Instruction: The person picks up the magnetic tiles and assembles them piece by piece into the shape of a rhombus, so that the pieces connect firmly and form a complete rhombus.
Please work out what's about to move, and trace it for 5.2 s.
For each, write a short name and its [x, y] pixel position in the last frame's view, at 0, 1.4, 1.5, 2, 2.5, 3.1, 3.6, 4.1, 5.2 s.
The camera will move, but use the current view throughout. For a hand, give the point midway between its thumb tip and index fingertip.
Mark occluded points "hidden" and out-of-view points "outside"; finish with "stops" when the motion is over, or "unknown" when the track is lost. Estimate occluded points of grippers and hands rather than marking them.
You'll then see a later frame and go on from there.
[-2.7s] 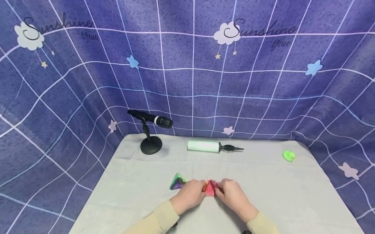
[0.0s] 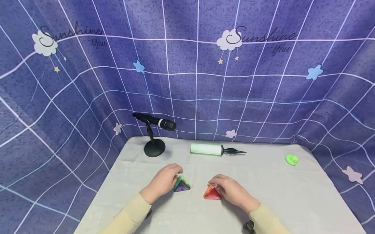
green and purple magnetic tile pyramid: [182, 185] [184, 187] [184, 187] [185, 189] [188, 190] [192, 190] stops
red and orange magnetic tile pyramid: [212, 192] [214, 194] [215, 194] [214, 194] [212, 193] [208, 191] [207, 190] stops
left hand: [176, 174] [176, 183] [177, 183] [178, 187] [183, 188] [189, 188] [192, 188] stops
right hand: [210, 185] [215, 191] [216, 192] [215, 193] [211, 191] [206, 189] [205, 189] [204, 188] [201, 186]

